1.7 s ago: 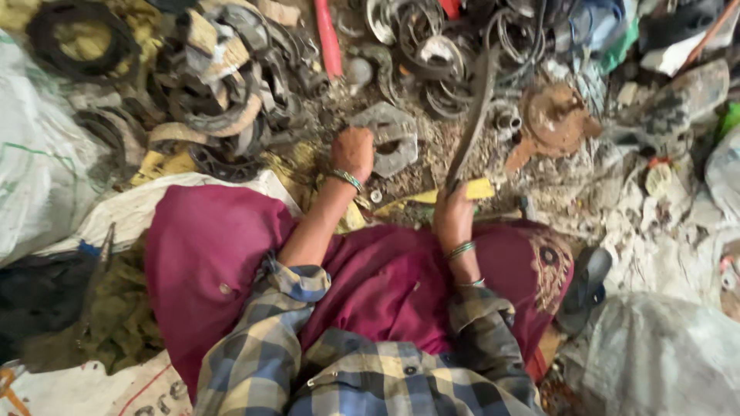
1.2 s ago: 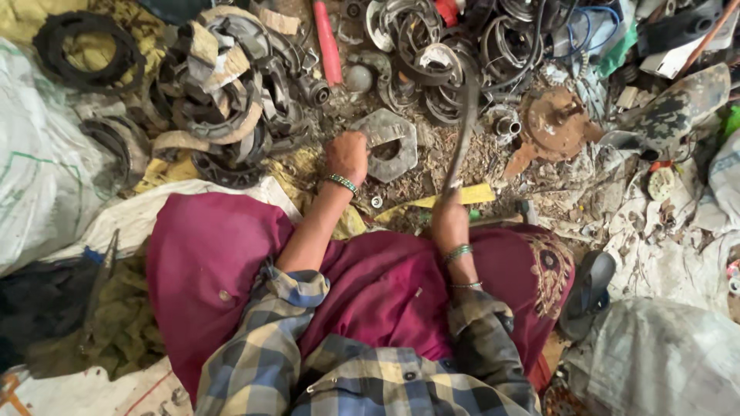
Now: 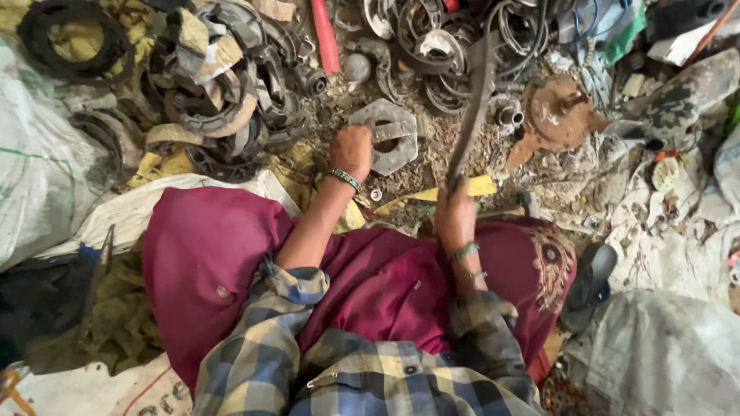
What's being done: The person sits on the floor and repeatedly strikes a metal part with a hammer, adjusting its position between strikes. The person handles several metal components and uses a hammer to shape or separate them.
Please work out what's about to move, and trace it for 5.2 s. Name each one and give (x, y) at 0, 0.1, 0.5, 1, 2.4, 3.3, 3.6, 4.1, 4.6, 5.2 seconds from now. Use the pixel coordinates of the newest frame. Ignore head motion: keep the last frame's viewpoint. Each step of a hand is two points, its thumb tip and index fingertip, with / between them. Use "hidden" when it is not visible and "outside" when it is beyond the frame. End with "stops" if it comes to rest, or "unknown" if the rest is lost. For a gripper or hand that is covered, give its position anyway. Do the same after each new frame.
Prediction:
curved machete-like metal blade: (476, 110) (523, 104) (479, 106) (472, 127) (445, 132) (400, 137) (438, 140) (441, 126) (475, 112) (459, 160)
curved brake shoe with tan lining: (384, 132) (387, 129) (384, 127) (382, 130) (355, 108) (358, 142) (358, 143) (364, 144) (366, 145) (360, 139)
left hand: (370, 128)/(365, 140) (370, 129)/(366, 138) (371, 128)/(364, 137) (361, 134)/(359, 138) (362, 118)/(340, 104) (349, 113)/(334, 138) (350, 113)/(334, 139) (356, 115)/(344, 144) (359, 117)/(347, 145) (349, 111)/(340, 137)
right hand: (443, 189)/(455, 183) (454, 189)/(463, 185) (442, 181)/(453, 178) (441, 184)/(452, 182) (422, 193)/(428, 190) (398, 208)/(409, 193) (406, 203)/(414, 201) (399, 198)/(410, 188) (409, 191)/(415, 186) (405, 212)/(418, 204)

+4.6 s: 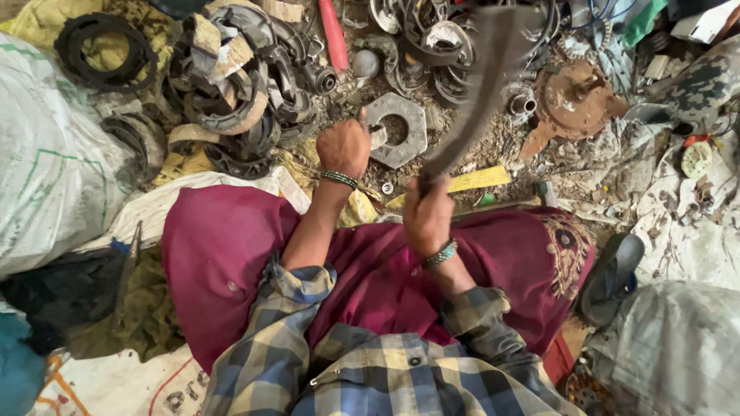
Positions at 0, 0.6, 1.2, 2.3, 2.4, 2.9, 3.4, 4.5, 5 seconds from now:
curved machete-like metal blade: (480, 102) (466, 151) (389, 140) (393, 142) (402, 133) (388, 138) (573, 171) (573, 210) (571, 128)
curved brake shoe with tan lining: (373, 139) (367, 134) (367, 127) (363, 127) (368, 128) (355, 128) stops
left hand: (365, 112)/(355, 140) (356, 106)/(348, 133) (352, 103)/(343, 124) (352, 97)/(345, 126) (352, 100)/(343, 128) (344, 94)/(337, 130) (352, 96)/(340, 128) (348, 97)/(336, 127) (349, 95)/(335, 124)
right hand: (416, 183)/(422, 178) (414, 204)/(426, 196) (404, 208)/(411, 202) (401, 209)/(409, 200) (400, 210)/(411, 197) (394, 214)/(407, 201) (443, 197)/(449, 191) (443, 199)/(446, 194) (445, 186)/(454, 177)

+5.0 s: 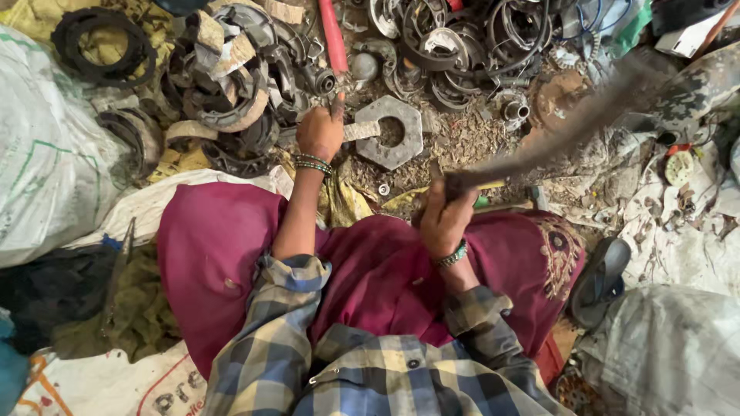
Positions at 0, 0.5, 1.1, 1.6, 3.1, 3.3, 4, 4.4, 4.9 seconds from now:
curved machete-like metal blade: (561, 133) (478, 103) (533, 131) (478, 101) (412, 136) (533, 102) (552, 168) (507, 110) (406, 120)
right hand: (439, 187)/(447, 179) (422, 195)/(430, 187) (430, 193)/(438, 182) (424, 195)/(432, 186) (400, 188)/(409, 182) (441, 185)/(446, 174) (426, 184)/(427, 183) (425, 192)/(438, 178) (396, 200)/(409, 190)

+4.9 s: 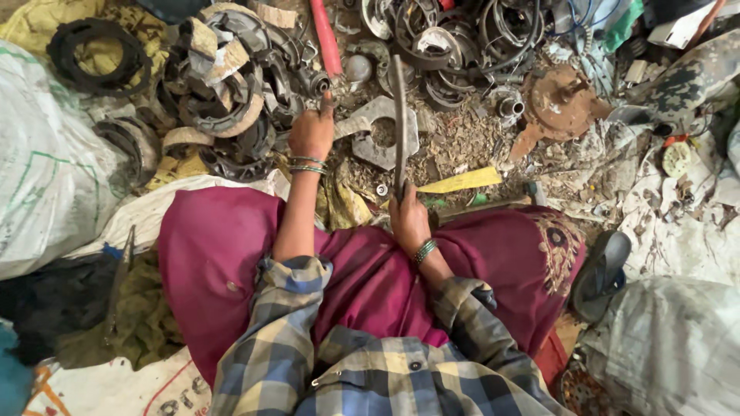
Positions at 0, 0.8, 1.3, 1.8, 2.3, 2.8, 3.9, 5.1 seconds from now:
curved machete-like metal blade: (402, 121) (390, 134) (490, 153) (532, 142) (479, 110) (438, 118) (467, 109) (489, 111)
curved brake shoe with tan lining: (348, 125) (357, 118) (371, 126) (374, 134) (364, 126) (364, 134) (358, 130) (383, 133)
left hand: (330, 96)/(324, 129) (338, 90)/(337, 120) (350, 90)/(352, 129) (353, 94)/(351, 132) (338, 94)/(337, 125) (339, 97)/(337, 130) (330, 95)/(330, 134) (364, 97)/(363, 109)
right hand: (394, 200)/(406, 190) (387, 205)/(396, 191) (419, 204)/(428, 194) (433, 210)/(443, 202) (426, 199)/(434, 190) (417, 204)/(425, 198) (423, 196)/(432, 189) (431, 202)/(440, 192)

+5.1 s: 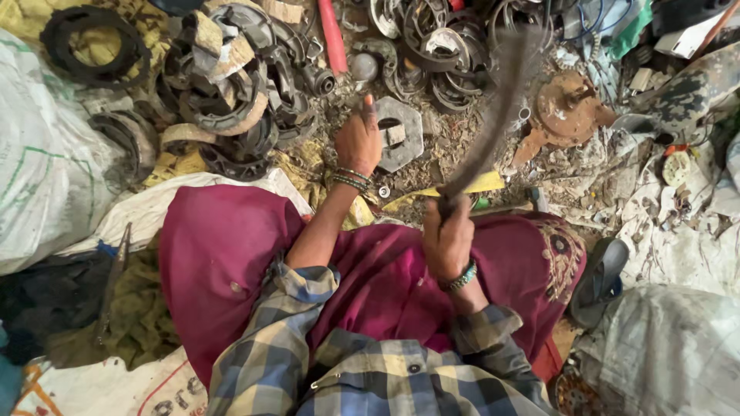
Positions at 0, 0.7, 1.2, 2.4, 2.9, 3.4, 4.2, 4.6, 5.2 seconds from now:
curved machete-like metal blade: (497, 118) (418, 121) (443, 140) (416, 137) (384, 136) (381, 133) (460, 112) (400, 139) (434, 154)
curved brake shoe with tan lining: (387, 135) (388, 137) (386, 136) (371, 128) (354, 129) (354, 126) (354, 129) (350, 148) (376, 148)
left hand: (370, 99)/(367, 110) (369, 100)/(369, 122) (368, 98)/(368, 122) (345, 88)/(349, 114) (336, 92)/(333, 117) (333, 95)/(329, 119) (330, 95)/(325, 122) (324, 89)/(319, 126) (350, 114)/(346, 116)
right hand: (435, 207)/(445, 197) (411, 205)/(420, 200) (416, 204)/(425, 200) (404, 203)/(418, 187) (390, 204)/(402, 197) (397, 205)/(405, 198) (422, 202)/(434, 191) (389, 204)/(403, 193) (411, 212)/(412, 213)

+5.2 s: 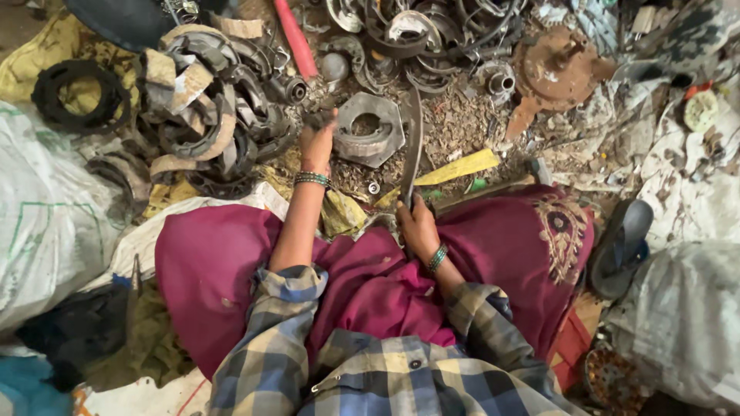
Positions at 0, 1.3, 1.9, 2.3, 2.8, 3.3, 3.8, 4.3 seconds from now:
curved machete-like metal blade: (415, 141) (414, 143) (428, 123) (395, 117) (389, 114) (392, 114) (392, 109) (388, 118)
curved brake shoe with tan lining: (362, 143) (375, 110) (378, 132) (371, 130) (370, 134) stops
left hand: (329, 115)/(327, 117) (352, 140)/(332, 118) (362, 150)/(359, 124) (355, 150)/(357, 125) (362, 153)/(362, 128) (362, 153)/(361, 132) (359, 154)/(356, 136) (359, 153)/(356, 137)
right hand: (400, 204)/(403, 204) (394, 204)/(402, 197) (406, 197)/(416, 186) (409, 193)/(415, 185) (411, 189)/(416, 183) stops

